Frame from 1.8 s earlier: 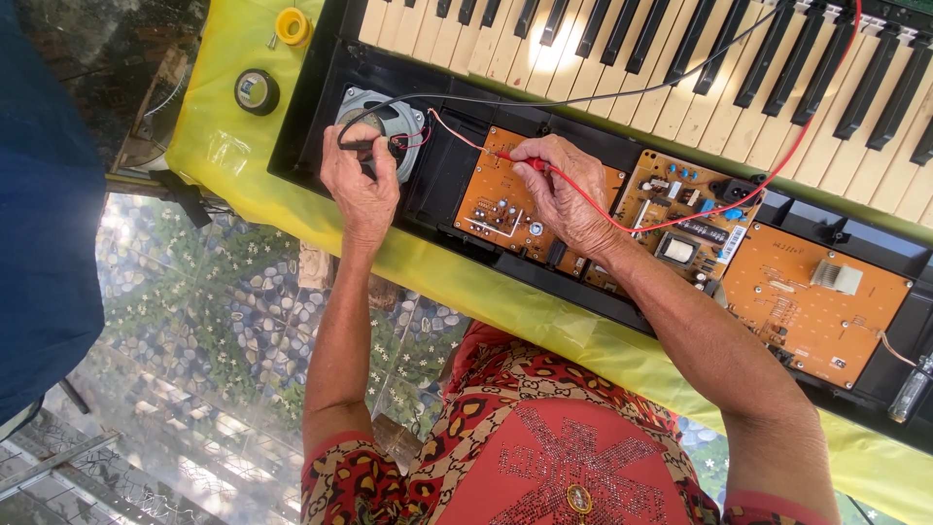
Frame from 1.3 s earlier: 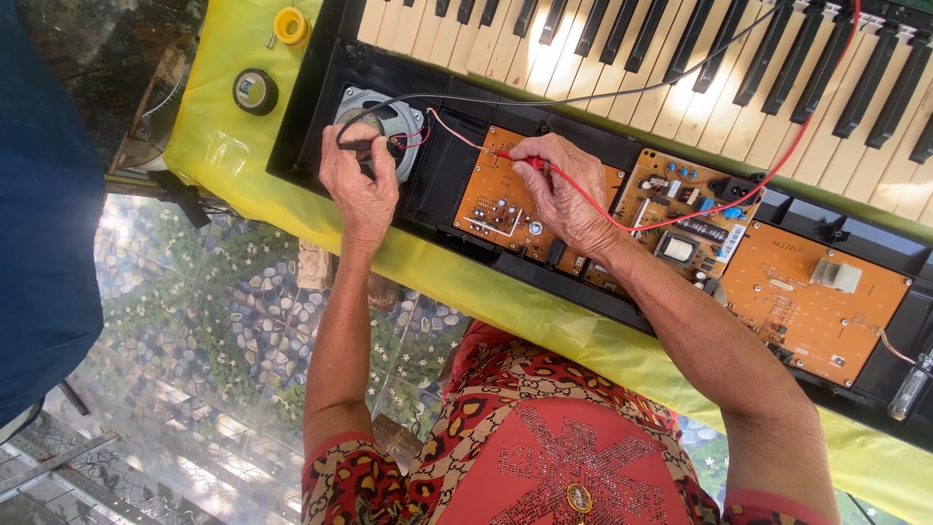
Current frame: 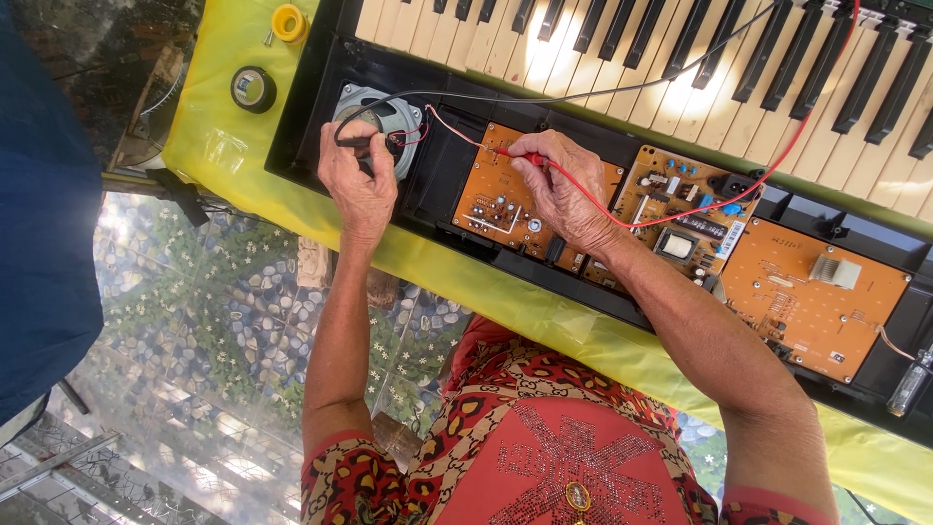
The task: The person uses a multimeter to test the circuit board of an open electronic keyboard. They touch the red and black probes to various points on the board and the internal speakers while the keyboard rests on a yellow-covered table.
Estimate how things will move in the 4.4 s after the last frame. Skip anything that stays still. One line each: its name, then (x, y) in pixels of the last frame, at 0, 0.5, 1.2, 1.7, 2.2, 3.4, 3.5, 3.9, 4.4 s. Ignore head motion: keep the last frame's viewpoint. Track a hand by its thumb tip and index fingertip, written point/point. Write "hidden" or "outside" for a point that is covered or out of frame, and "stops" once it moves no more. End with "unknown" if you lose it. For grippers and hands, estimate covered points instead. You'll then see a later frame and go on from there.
red multimeter probe: (532, 157) (532, 156) (598, 139) outside outside outside outside outside outside
black multimeter probe: (360, 141) (360, 141) (370, 134) outside outside outside outside outside outside
left hand: (378, 130)/(377, 135) (376, 130)/(378, 136) (401, 120)/(402, 119) (897, 315)/(905, 327) outside outside outside outside (876, 322)/(866, 300)
right hand: (514, 156)/(511, 150) (512, 154)/(510, 146) (580, 144)/(569, 133) outside outside outside outside outside outside

